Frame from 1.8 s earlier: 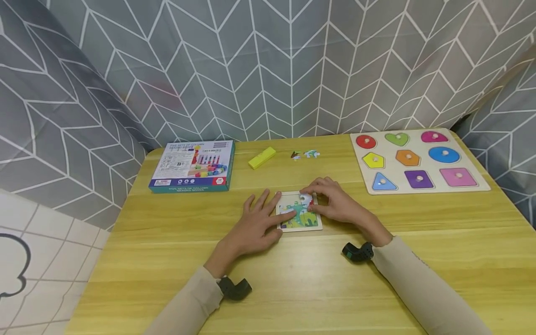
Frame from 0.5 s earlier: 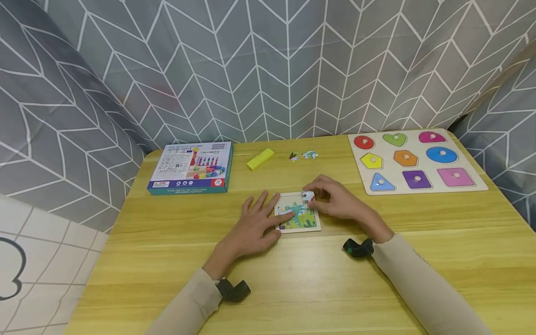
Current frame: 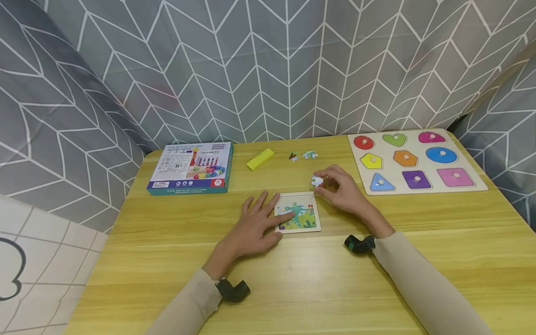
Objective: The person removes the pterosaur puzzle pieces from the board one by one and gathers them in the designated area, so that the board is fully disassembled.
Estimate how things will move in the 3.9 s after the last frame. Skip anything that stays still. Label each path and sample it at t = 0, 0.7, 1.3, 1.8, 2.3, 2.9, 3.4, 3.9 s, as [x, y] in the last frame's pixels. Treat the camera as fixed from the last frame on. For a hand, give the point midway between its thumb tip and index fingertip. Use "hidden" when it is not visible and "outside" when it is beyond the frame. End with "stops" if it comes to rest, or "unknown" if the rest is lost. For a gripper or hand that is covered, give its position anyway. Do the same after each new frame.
white puzzle piece with red mark: [317, 181] [330, 167] [327, 158] stops
right hand: [312, 183] [327, 168] [325, 159] [326, 156] [326, 155] [326, 154] [309, 173] [288, 202]

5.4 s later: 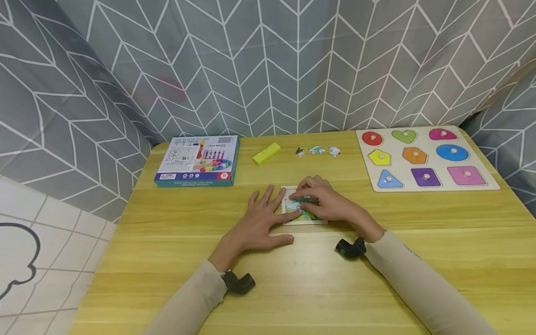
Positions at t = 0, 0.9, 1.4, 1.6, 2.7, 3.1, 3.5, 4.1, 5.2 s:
pale blue puzzle piece: [291, 205] [292, 205] [293, 204] [292, 204] [292, 201] [302, 181] [305, 171] [304, 168] [301, 167]
right hand: [293, 203] [293, 204] [293, 203] [293, 203] [291, 199] [304, 178] [307, 169] [306, 165] [303, 167]

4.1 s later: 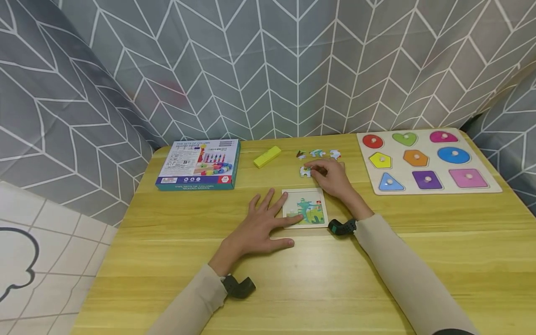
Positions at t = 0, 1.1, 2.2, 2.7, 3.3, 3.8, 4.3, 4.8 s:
right hand: [306, 168] [303, 170] [307, 168] [310, 170] [310, 169] [309, 172] [307, 187] [304, 202]

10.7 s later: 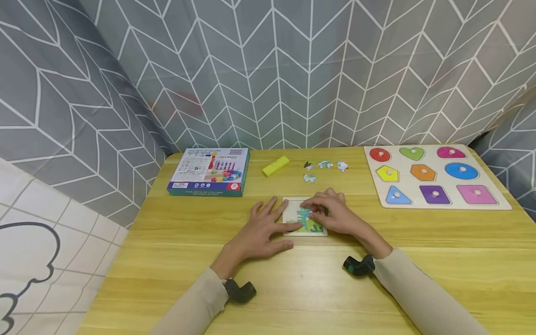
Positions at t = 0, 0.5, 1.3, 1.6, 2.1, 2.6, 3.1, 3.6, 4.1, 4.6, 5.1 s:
teal puzzle piece: [304, 215] [302, 215] [301, 215] [301, 215] [301, 215] [311, 201] [327, 185] [325, 181] stops
right hand: [303, 212] [301, 212] [300, 212] [299, 214] [299, 214] [310, 198] [327, 183] [326, 180] [324, 179] [324, 178] [314, 210]

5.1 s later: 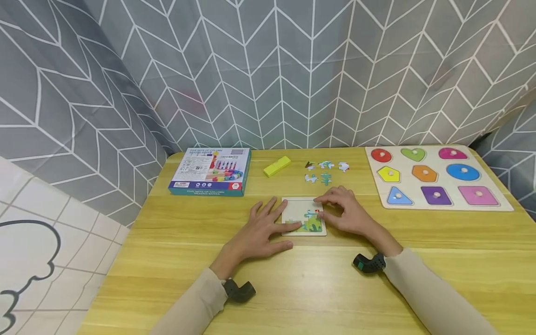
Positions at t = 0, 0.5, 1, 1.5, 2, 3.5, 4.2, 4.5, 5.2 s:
teal and white puzzle piece with red spot: [313, 214] [314, 214] [314, 214] [313, 215] [315, 215] [339, 186] [341, 181] stops
right hand: [315, 209] [312, 218] [311, 219] [311, 219] [311, 218] [338, 186] [342, 179] stops

